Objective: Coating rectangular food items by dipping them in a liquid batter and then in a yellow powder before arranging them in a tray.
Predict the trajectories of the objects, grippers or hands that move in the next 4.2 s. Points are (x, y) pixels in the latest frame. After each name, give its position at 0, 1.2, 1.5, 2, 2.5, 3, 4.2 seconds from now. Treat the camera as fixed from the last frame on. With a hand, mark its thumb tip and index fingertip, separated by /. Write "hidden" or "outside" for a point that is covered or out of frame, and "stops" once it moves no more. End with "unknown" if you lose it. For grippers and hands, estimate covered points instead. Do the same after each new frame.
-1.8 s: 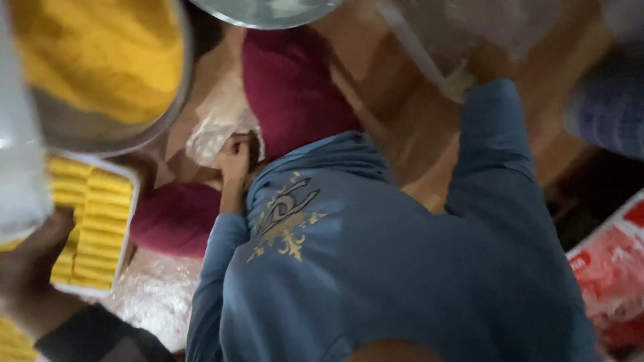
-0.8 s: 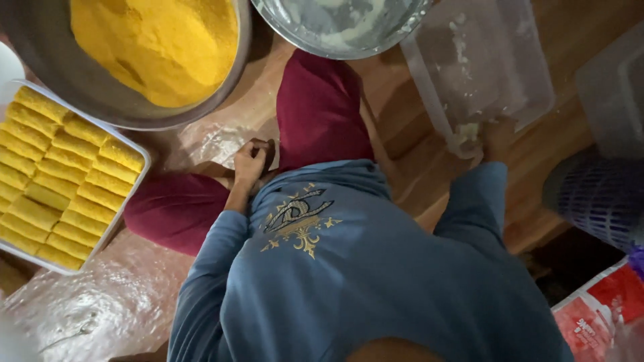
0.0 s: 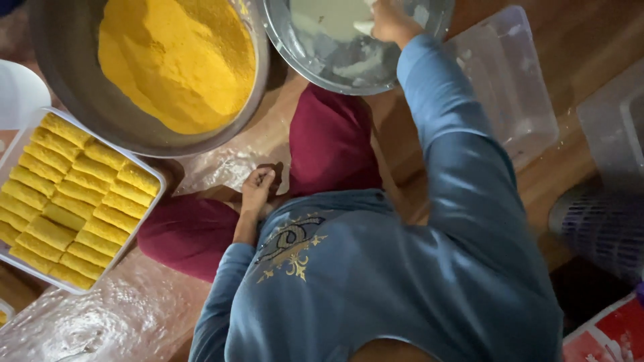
rectangular food roll: (365, 24) (321, 32) (332, 20) (344, 53) (358, 41) (304, 22) (168, 63)
left hand: (272, 173)/(271, 171) (271, 177)/(271, 174) (268, 179)/(269, 176) (268, 180)/(268, 177) (270, 178)/(270, 175) (269, 176)/(270, 174) (155, 82)/(155, 70)
right hand: (374, 29)/(371, 18) outside/(313, 29) (331, 42)/(340, 9) (335, 7)/(330, 35) (362, 24)/(348, 32) (298, 15)/(315, 24) outside/(371, 8)

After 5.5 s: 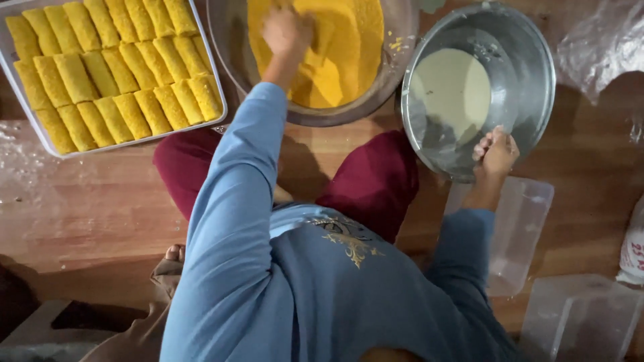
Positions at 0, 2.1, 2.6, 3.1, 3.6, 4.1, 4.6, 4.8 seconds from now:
rectangular food roll: (300, 25) hidden hidden (94, 77) stops
rectangular food roll: hidden hidden hidden (466, 280) (455, 279) (450, 276) (450, 271) (527, 243)
right hand: (501, 127)/(490, 139) (481, 118)/(475, 134) (521, 161)/(522, 174) (505, 271)/(507, 277) (460, 260)/(472, 264) (456, 260)/(472, 266) (461, 255)/(468, 258) (540, 236)/(527, 230)

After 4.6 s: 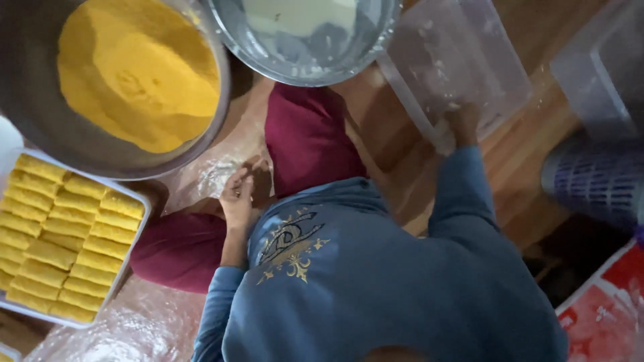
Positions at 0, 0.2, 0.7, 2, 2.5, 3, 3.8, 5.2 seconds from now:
rectangular food roll: (443, 136) (449, 58) (305, 10) (287, 50) (280, 38) (287, 36) outside (132, 80)
left hand: (247, 178)/(243, 170) (239, 183)/(249, 173) (236, 179)/(245, 169) (239, 191)/(249, 178) (240, 192)/(244, 179) (240, 192)/(245, 180) (241, 188)/(245, 178) (144, 85)/(134, 75)
right hand: (445, 111)/(455, 107) (465, 36)/(456, 41) (303, 9)/(313, 4) (260, 34)/(274, 43) (280, 11)/(276, 23) (278, 1)/(270, 17) outside/(304, 3) outside/(338, 0)

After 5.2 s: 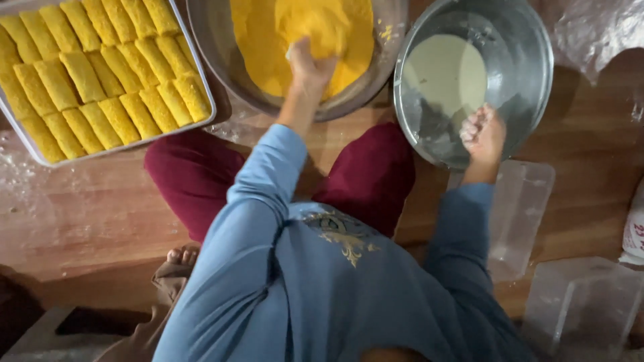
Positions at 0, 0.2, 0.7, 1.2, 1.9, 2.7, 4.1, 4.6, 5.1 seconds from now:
rectangular food roll: (322, 32) (323, 33) (326, 34) hidden hidden (280, 40) (92, 65) hidden hidden
left hand: (312, 37)/(315, 25) (302, 58)/(298, 61) (311, 26)/(309, 26) (319, 53)/(307, 59) (302, 62)/(293, 35) (297, 47)/(285, 51) (108, 64)/(81, 58) unknown
right hand: (484, 105)/(481, 116) (461, 113)/(460, 115) (461, 115)/(459, 116) (457, 119)/(455, 120) (450, 119)/(449, 120) (454, 122)/(451, 121) (449, 116)/(448, 116) (443, 115)/(443, 115) (453, 106)/(450, 106)

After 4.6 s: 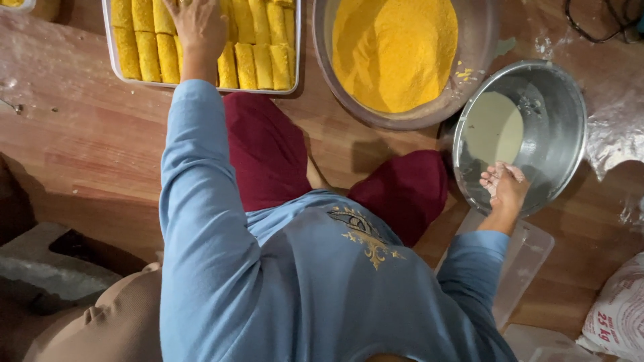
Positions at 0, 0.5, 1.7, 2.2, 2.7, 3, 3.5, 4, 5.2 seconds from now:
steel batter bowl: (519, 139) (519, 139) (519, 139) (517, 148) (516, 156) (521, 168) (523, 172) (518, 176) (518, 176)
right hand: (499, 165)/(497, 165) (513, 160)/(510, 159) (536, 176)/(527, 171) unknown

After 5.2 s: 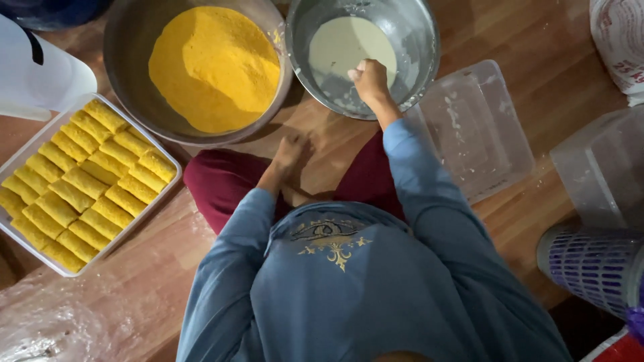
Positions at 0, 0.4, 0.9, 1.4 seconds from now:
steel batter bowl: (362, 47) (363, 48) (358, 64) (364, 61)
left hand: (311, 131)/(306, 145) (315, 83)/(328, 95) (307, 88)/(316, 99) (316, 78)/(322, 85)
right hand: (355, 74)/(365, 79) (332, 87)/(354, 73) (323, 121)/(342, 94) (393, 74)/(365, 79)

